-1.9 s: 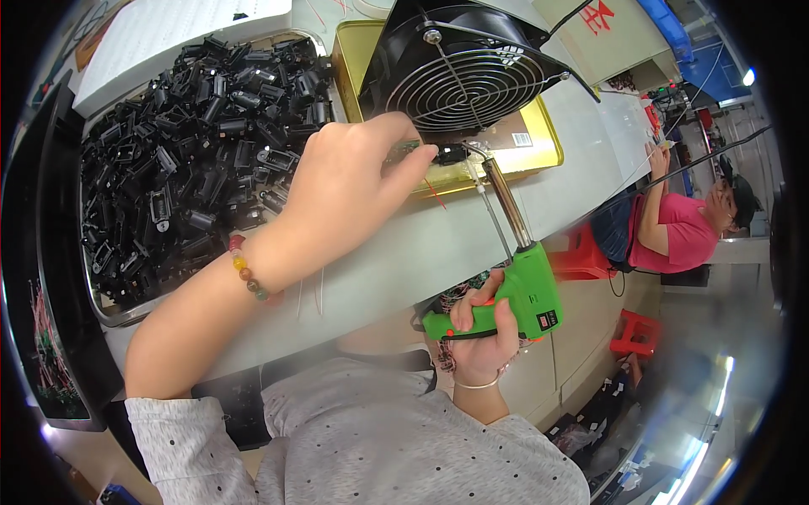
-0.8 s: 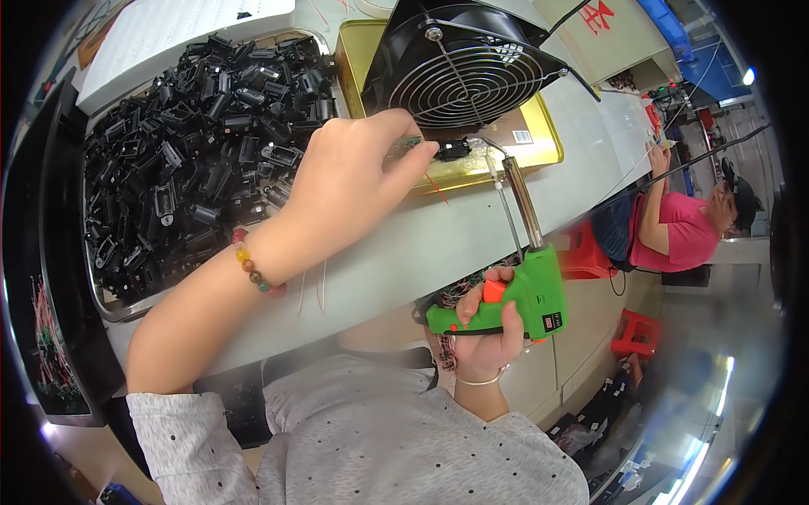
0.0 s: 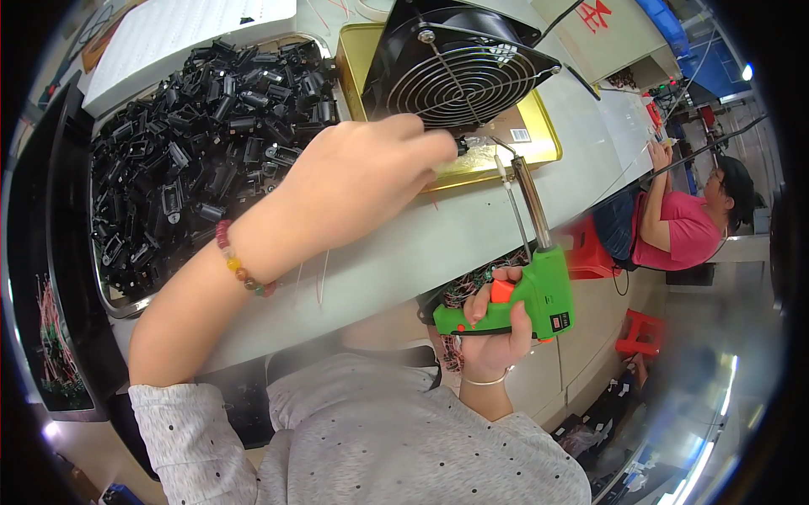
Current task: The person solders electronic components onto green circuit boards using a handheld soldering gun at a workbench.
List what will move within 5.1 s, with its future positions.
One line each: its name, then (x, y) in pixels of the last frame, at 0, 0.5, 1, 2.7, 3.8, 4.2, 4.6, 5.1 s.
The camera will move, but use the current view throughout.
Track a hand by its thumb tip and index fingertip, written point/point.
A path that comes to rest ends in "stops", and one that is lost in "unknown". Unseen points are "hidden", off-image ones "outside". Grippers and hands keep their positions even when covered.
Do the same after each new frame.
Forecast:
green soldering gun: (544, 292) (553, 295) (541, 300) (532, 288) (546, 298) (552, 300) (557, 303) (550, 307)
green circuit board with wires: hidden hidden (424, 109) (426, 102) (427, 105) (422, 102) (334, 97) (101, 147)
black plastic battery holder: (460, 146) (460, 146) (460, 146) (460, 146) (460, 146) (460, 146) (465, 151) (301, 151)
left hand: (427, 166)/(420, 152) (423, 148)/(436, 139) (406, 167)/(415, 158) (412, 154)/(407, 157) (410, 155)/(411, 154) (418, 154)/(415, 128) (441, 182)/(443, 149) (81, 180)/(131, 124)
right hand: (522, 303)/(509, 271) (534, 306)/(519, 274) (521, 318)/(511, 277) (508, 301)/(498, 268) (526, 312)/(519, 277) (531, 314)/(524, 280) (541, 311)/(533, 282) (533, 317)/(525, 288)

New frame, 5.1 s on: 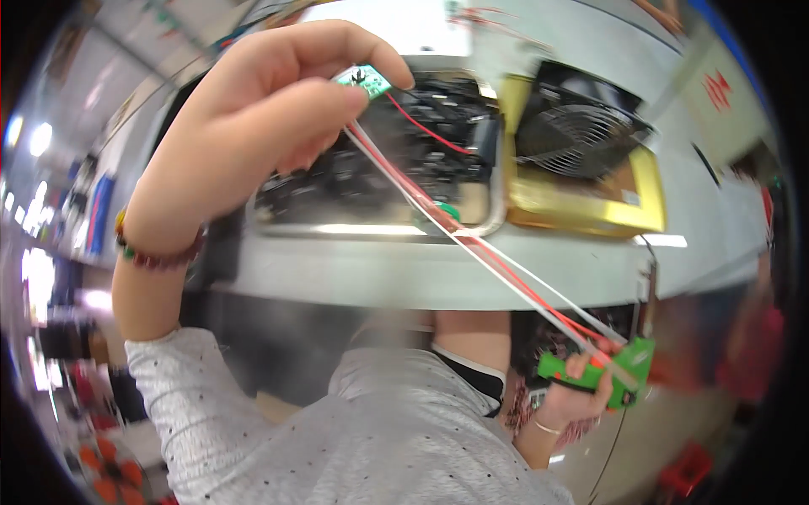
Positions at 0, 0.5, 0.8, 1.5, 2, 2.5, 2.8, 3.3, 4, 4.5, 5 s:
green circuit board with wires: (363, 83) (153, 203) (166, 235) hidden hidden hidden hidden hidden hidden hidden hidden
black plastic battery holder: (422, 47) (422, 47) (422, 47) (422, 47) (442, 71) (476, 120) (535, 198) (534, 202) (540, 192) (542, 190) (528, 188)
left hand: (351, 92)/(378, 83) (148, 203)/(146, 201) (181, 267)/(182, 271) (388, 155)/(386, 147) (417, 48)/(408, 47) (459, 112)/(462, 112) (495, 194)/(523, 182) (509, 206)/(513, 195) (517, 196)/(519, 187) (496, 195)/(508, 184) (421, 211)/(430, 193)
right hand: (611, 372)/(613, 345) (609, 366)/(613, 331) (609, 362)/(613, 328) (601, 375)/(607, 339) (601, 375)/(604, 345) (602, 374)/(606, 343) (600, 375)/(599, 344) (598, 375)/(602, 344) stops

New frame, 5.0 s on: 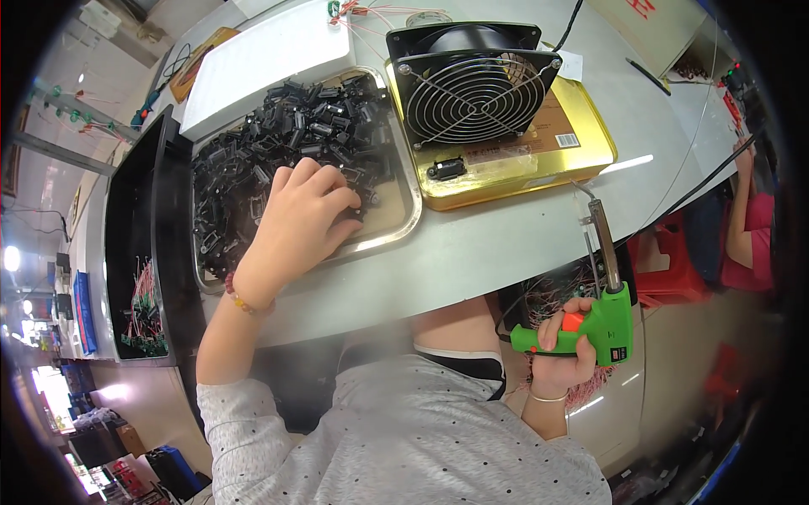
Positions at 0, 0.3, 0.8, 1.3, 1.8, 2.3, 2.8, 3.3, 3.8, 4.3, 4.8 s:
green soldering gun: (609, 326) (609, 326) (610, 321) (611, 316) (614, 321) (609, 323) (606, 320) (608, 317) (591, 320) (580, 343) (593, 350)
black plastic battery holder: (353, 215) (362, 215) (500, 164) (500, 162) (475, 174) stops
green circuit board with wires: hidden hidden hidden hidden (331, 9) (328, 13) (332, 6) outside (270, 15) (281, 305) (406, 200)
left hand: (350, 224)/(352, 204) (355, 222)/(361, 204) (486, 174)/(489, 158) (485, 166)/(484, 156) (364, 84)/(355, 85) (336, 37)/(332, 15) (332, 7)/(332, 4) outside (123, 42)/(133, 31) (238, 260)/(246, 270) (414, 209)/(424, 216)
right hand: (585, 340)/(584, 299) (586, 341)/(584, 302) (588, 338)/(582, 300) (591, 333)/(583, 296) (592, 335)/(592, 296) (589, 339)/(589, 300) (587, 333)/(587, 298) (588, 331)/(588, 296) (567, 340)/(565, 300) (548, 362)/(550, 318) (566, 368)/(565, 325)

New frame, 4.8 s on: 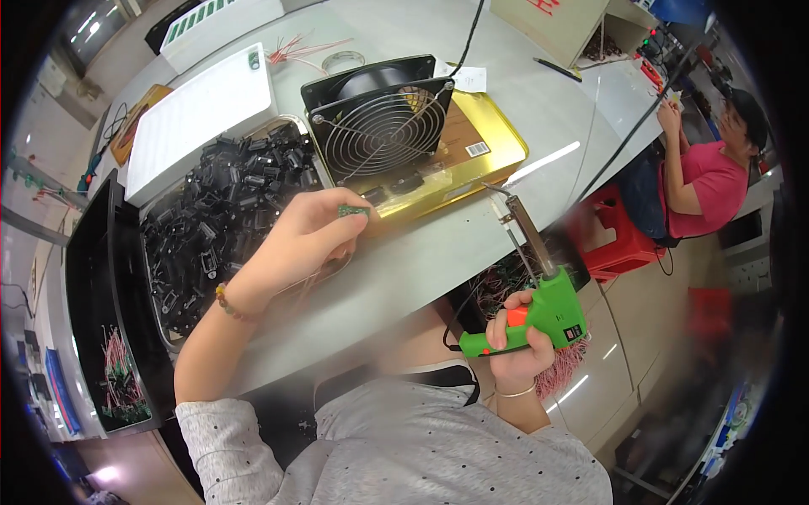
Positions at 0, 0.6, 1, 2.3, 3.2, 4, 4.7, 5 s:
green soldering gun: (555, 309) (535, 298) (534, 296) (525, 295) (509, 292) stops
green circuit board with wires: (353, 212) (334, 220) (336, 206) (319, 194) stops
left hand: (360, 221)/(370, 227) (351, 226)/(351, 221) (349, 220)/(360, 223) (351, 189)/(349, 204) (353, 189)/(341, 209) (354, 193)/(345, 208) (352, 193)/(352, 200) (350, 194)/(342, 203)
right hand: (535, 331)/(522, 296) (520, 325)/(502, 289) (517, 326)/(499, 287) (505, 324)/(489, 286) (485, 317)/(473, 286) (492, 318)/(478, 285) stops

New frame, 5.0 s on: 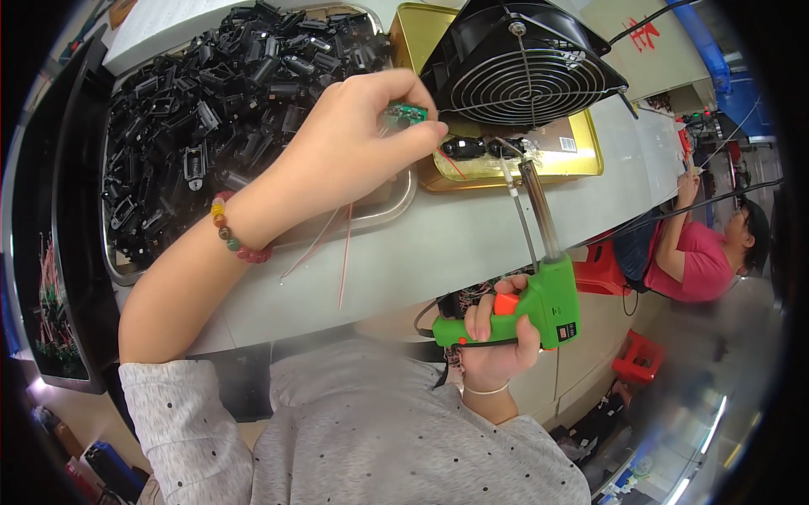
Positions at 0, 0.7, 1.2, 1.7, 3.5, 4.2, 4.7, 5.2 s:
green soldering gun: (550, 300) (550, 303) (547, 300) (545, 303) (571, 315) (553, 328) (553, 334) (561, 331)
black plastic battery holder: (464, 148) (464, 148) (464, 148) (464, 148) (464, 148) (216, 95) hidden hidden
green circuit board with wires: (407, 115) hidden hidden hidden (425, 103) (174, 62) hidden hidden
left hand: (432, 130)/(412, 136) (428, 140)/(424, 135) (419, 135)/(416, 130) (420, 137)/(416, 132) (424, 110)/(405, 89) (59, 78)/(100, 90) unknown
right hand: (527, 320)/(518, 279) (524, 326)/(514, 282) (519, 316)/(509, 277) (515, 317)/(509, 279) (549, 329)/(544, 290) (532, 338)/(532, 297) (528, 341)/(522, 294) (533, 339)/(529, 292)

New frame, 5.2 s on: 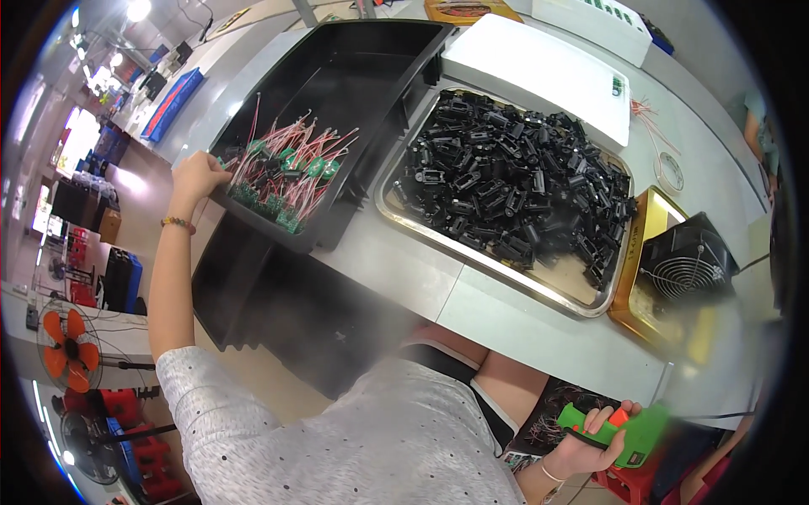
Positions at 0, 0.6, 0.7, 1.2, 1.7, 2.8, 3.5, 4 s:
green soldering gun: (640, 434) (638, 439) (639, 440) (642, 436) (632, 440) (631, 440) (628, 454) (632, 451)
green circuit board with wires: (227, 165) (245, 173) (245, 173) hidden hidden hidden hidden hidden
green circuit board with wires: (617, 85) (617, 85) (617, 85) (617, 85) (615, 85) (600, 20) (688, 300) (646, 308)
left hand: (226, 179)/(215, 173) (233, 170)/(219, 179) (225, 152)/(211, 161) (557, 76)/(557, 70) (608, 81)/(609, 83) (602, 22)/(598, 21) (678, 302)/(651, 321) (638, 324)/(631, 318)
right hand: (624, 431)/(636, 402) (623, 437)/(634, 410) (624, 438)/(635, 411) (626, 443)/(638, 413) (621, 439)/(631, 417) (619, 441)/(631, 418) (611, 458)/(628, 429) (616, 455)/(629, 428)

